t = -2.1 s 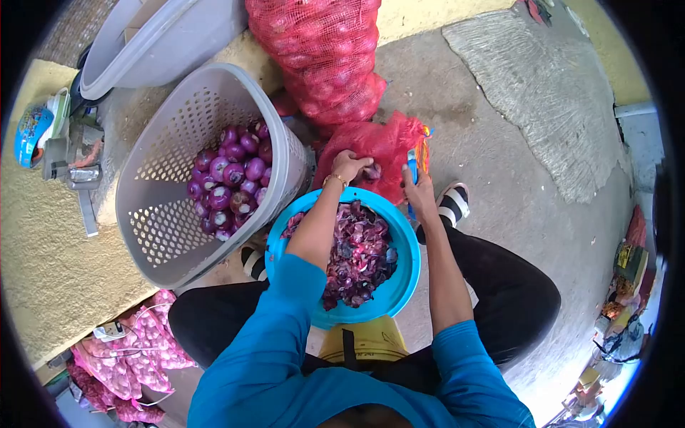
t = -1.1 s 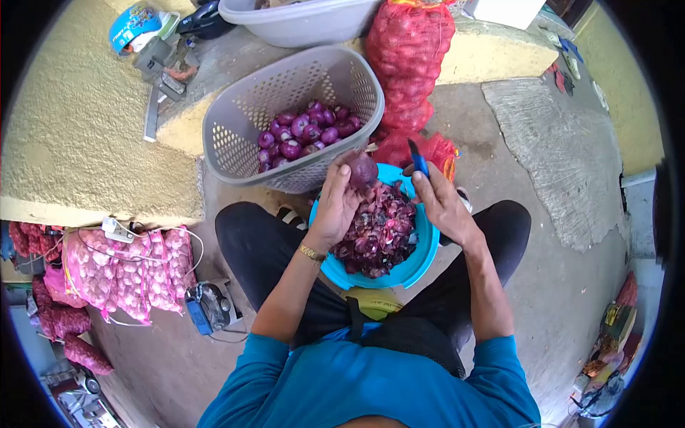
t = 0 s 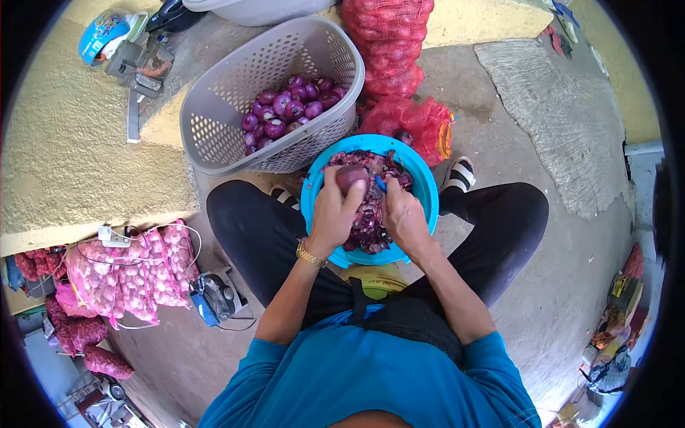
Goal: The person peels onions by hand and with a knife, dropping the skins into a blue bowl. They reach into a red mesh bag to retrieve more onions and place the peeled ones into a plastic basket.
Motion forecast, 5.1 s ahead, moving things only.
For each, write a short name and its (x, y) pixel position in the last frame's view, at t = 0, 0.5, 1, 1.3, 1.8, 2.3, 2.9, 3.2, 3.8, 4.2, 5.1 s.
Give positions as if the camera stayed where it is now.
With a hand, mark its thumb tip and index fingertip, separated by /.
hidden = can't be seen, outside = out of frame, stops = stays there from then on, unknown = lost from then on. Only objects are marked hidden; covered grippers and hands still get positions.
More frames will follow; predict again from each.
red onion: (352, 179) (360, 187) (327, 179) (332, 171) (344, 146) (353, 148) (364, 156) (364, 153) (365, 152) (367, 154) (365, 148)
blue-handled knife: (381, 184) (392, 165) (399, 173) (396, 164) (382, 146) (381, 141) (382, 144) (390, 138) (391, 143) (390, 146) (388, 150)
left hand: (364, 184)/(344, 167) (356, 190)/(359, 170) (313, 166)/(337, 165) (309, 159)/(339, 157) (311, 125)/(355, 132) (324, 123)/(361, 125) (342, 129)/(383, 142) (342, 123)/(382, 138) (342, 120)/(381, 137) (350, 121)/(383, 144) (346, 131)/(367, 131)
right hand: (385, 197)/(391, 194) (378, 171)/(378, 173) (383, 187)/(391, 174) (392, 172)/(399, 169) (359, 180)/(389, 153) (354, 172)/(393, 147) (356, 183)/(395, 148) (364, 181)/(401, 142) (363, 178)/(402, 145) (365, 180)/(400, 147) (362, 170)/(378, 138)

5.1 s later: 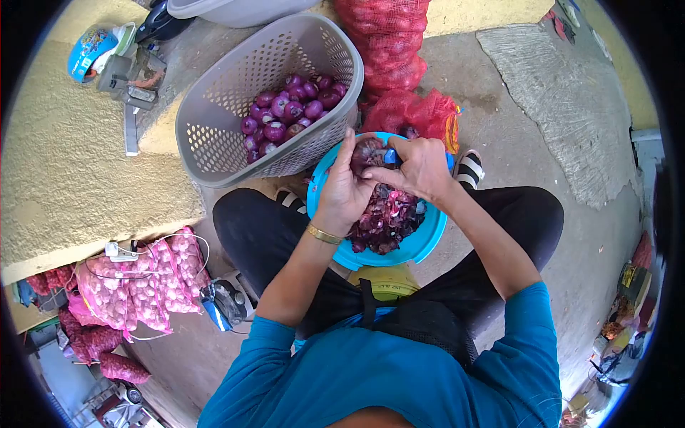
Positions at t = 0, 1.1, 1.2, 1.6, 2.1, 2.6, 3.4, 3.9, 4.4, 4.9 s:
red onion: (368, 155) (358, 155) (353, 153) (355, 155) (318, 147) (328, 143) (344, 146) (345, 145) (348, 145) (339, 142)
blue-handled knife: (393, 157) (382, 158) (375, 158) (376, 159) (393, 169) (391, 153) (381, 147) (382, 147) (384, 149) (386, 189)
left hand: (347, 138)/(369, 137) (344, 133)/(361, 138) (332, 133)/(346, 135) (334, 128)/(354, 135) (287, 128)/(312, 128) (303, 129)/(322, 120) (317, 130)/(347, 122) (317, 130)/(347, 121) (316, 130)/(350, 124) (303, 128)/(340, 120)
right hand: (365, 181)/(381, 144) (359, 177)/(374, 146) (353, 170)/(372, 149) (353, 173)/(370, 147) (372, 186)/(399, 170) (371, 166)/(387, 154) (362, 150)/(381, 153) (360, 154)/(377, 148) (362, 152)/(373, 149) (372, 212)/(384, 184)

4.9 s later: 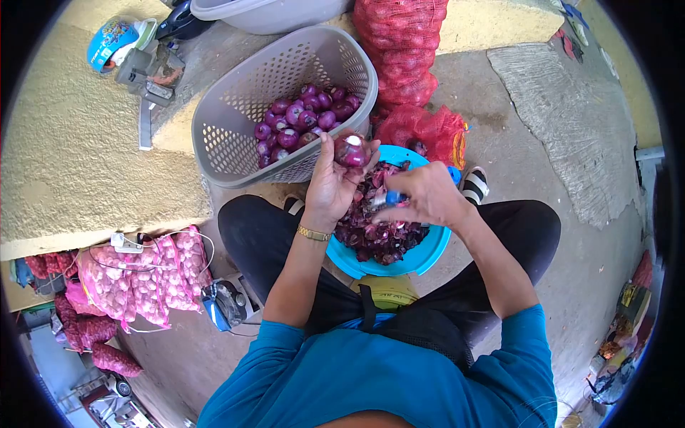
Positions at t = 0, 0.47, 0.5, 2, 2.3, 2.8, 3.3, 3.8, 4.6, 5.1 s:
red onion: (352, 151) (353, 151) (351, 150) (364, 168) (365, 171) (359, 163) (366, 169) (369, 172) (361, 162) (365, 159)
blue-handled knife: (394, 198) (393, 192) (392, 193) (395, 165) (396, 167) (391, 188) (397, 164) (397, 166) (407, 159) (401, 156)
left hand: (319, 135)/(354, 130) (323, 135)/(356, 131) (319, 134)/(352, 130) (342, 137)/(378, 154) (347, 139)/(378, 158) (332, 133)/(369, 151) (343, 136)/(379, 156) (347, 139)/(380, 158) (334, 134)/(370, 151) (340, 139)/(369, 140)
right hand: (380, 219)/(392, 194) (382, 195)/(384, 183) (382, 201)/(385, 192) (377, 177)/(396, 166) (376, 176)/(393, 168) (376, 202)/(391, 188) (379, 179)/(398, 166) (379, 175)/(395, 167) (377, 172)/(386, 159) (377, 159)/(384, 152)

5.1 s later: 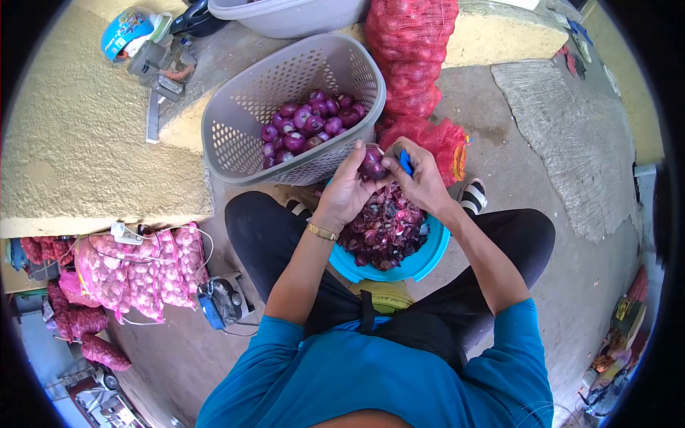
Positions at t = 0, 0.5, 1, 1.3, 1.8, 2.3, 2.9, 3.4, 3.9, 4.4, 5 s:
red onion: (371, 163) (361, 153) (371, 151) (373, 152) (369, 151) (346, 148) (348, 159) (363, 172) (367, 176) stops
blue-handled knife: (406, 162) (404, 187) (413, 158) (414, 154) (428, 150) (416, 175) (402, 169) (395, 167) (395, 173) (394, 189) (396, 194)
left hand: (349, 142)/(376, 145) (334, 137)/(367, 140) (353, 143)/(371, 135) (356, 145)/(371, 136) (358, 145)/(369, 137) (324, 142)/(339, 136) (324, 139)/(352, 146) (345, 142)/(374, 159) (354, 146)/(377, 161) (358, 149)/(379, 171) (354, 149)/(381, 163)
right hand: (383, 164)/(390, 157) (390, 203)/(399, 184) (382, 160)/(395, 151) (391, 151)/(393, 153) (403, 147)/(404, 154) (400, 188)/(400, 183) (384, 182)/(395, 165) (384, 168)/(393, 168) (378, 179)/(396, 175) (378, 202)/(407, 190) (385, 212)/(408, 192)

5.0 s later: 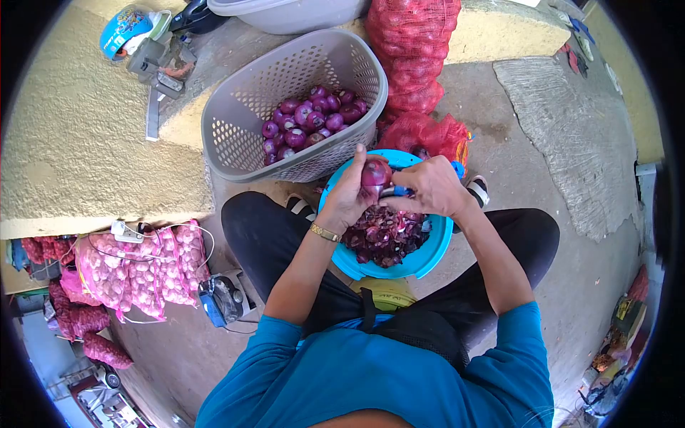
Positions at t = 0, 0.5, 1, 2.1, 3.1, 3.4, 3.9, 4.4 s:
red onion: (375, 174) (374, 163) (358, 143) (371, 153) (369, 149) (373, 152) (364, 151) (363, 163)
blue-handled knife: (399, 192) (411, 175) (406, 188) (393, 156) (405, 192) (411, 166) (416, 165) (409, 173)
left hand: (357, 145)/(383, 159) (359, 147)/(383, 149) (338, 134)/(356, 130) (351, 142)/(370, 133) (345, 139)/(371, 139) (354, 142)/(371, 137) (346, 137)/(368, 135) (334, 134)/(374, 139)
right hand: (388, 209)/(411, 189) (394, 186)/(384, 164) (400, 203)/(400, 185) (393, 159)/(401, 159) (395, 207)/(411, 189) (394, 180)/(412, 165) (398, 185)/(405, 167) (398, 188)/(407, 173)

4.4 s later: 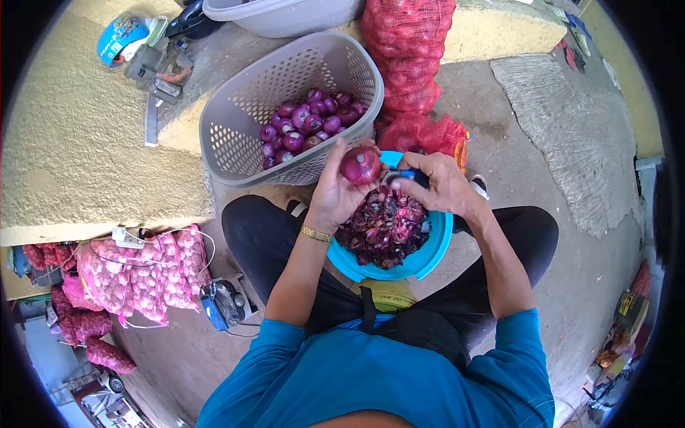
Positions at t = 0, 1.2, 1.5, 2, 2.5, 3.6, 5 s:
red onion: (360, 166) (368, 174) (368, 175) (369, 179) (366, 175) (373, 175) (373, 167)
blue-handled knife: (406, 175) (398, 174) (396, 176) (397, 179) (397, 192) (405, 175) (399, 169)
left hand: (330, 138)/(370, 142) (343, 142)/(376, 157) (344, 143)/(377, 159) (346, 144)/(376, 162) (344, 144)/(373, 161) (360, 148)/(386, 155) (352, 147)/(377, 147)
right hand: (394, 190)/(403, 175) (383, 193)/(392, 167) (383, 192)/(389, 166) (383, 189)/(394, 173) (385, 204)/(403, 187) (390, 184)/(399, 171) (384, 179)/(398, 169)

